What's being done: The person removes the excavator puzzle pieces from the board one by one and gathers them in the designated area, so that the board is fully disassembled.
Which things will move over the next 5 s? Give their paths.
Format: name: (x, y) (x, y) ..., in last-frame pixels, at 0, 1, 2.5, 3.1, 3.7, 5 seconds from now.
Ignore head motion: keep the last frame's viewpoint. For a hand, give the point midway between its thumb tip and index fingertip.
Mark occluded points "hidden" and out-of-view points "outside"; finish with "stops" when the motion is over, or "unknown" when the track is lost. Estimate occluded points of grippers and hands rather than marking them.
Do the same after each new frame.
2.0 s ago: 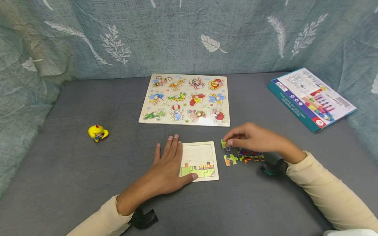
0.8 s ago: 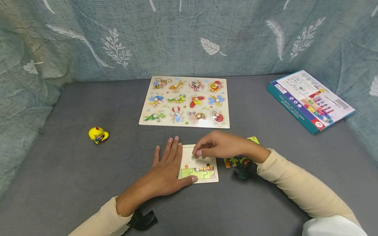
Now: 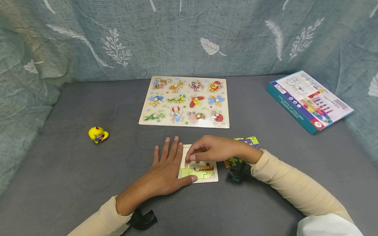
green jigsaw corner piece with blue patch: (186, 172) (186, 172) (186, 172) (187, 171) (189, 171) (210, 163)
right hand: (181, 158) (181, 160) (179, 161) (180, 163) (183, 168) (197, 154)

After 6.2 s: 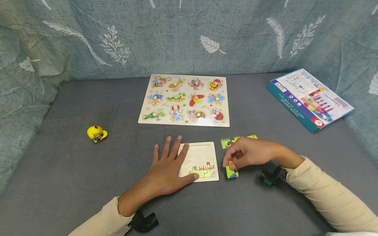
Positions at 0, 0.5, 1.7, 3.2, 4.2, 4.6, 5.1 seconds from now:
green jigsaw edge piece with side tabs: (199, 172) (199, 172) (199, 172) (199, 172) (197, 170) (202, 167) (214, 163)
right hand: (219, 166) (223, 166) (214, 163) (188, 159) (189, 165) (193, 160) (205, 157)

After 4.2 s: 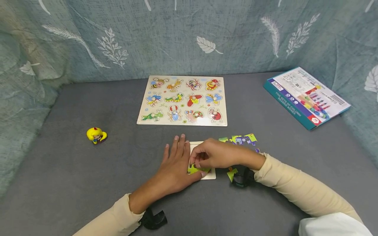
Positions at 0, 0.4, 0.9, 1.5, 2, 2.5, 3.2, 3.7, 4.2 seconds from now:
green jigsaw edge piece with side tabs: (195, 168) (199, 166) (212, 162) (219, 161) (224, 160) (230, 162) (240, 165) (247, 172) (248, 171)
right hand: (187, 164) (191, 160) (203, 156) (207, 155) (213, 154) (218, 155) (228, 158) (233, 165) (235, 164)

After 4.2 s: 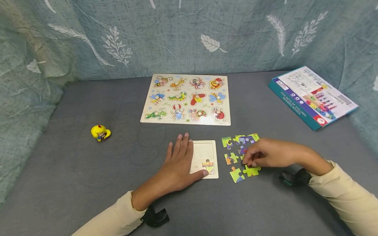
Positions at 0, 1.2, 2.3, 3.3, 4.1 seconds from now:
right hand: (238, 164) (213, 154) (203, 157) (201, 158) (199, 159)

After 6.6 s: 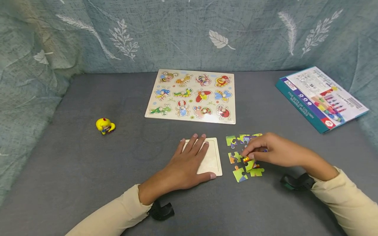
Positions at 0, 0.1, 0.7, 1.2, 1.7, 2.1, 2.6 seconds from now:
green jigsaw corner piece with orange track: (249, 163) (251, 165) (259, 167) (266, 169) (273, 171) stops
right hand: (236, 156) (237, 157) (245, 160) (252, 162) (259, 162) (259, 161) (259, 159)

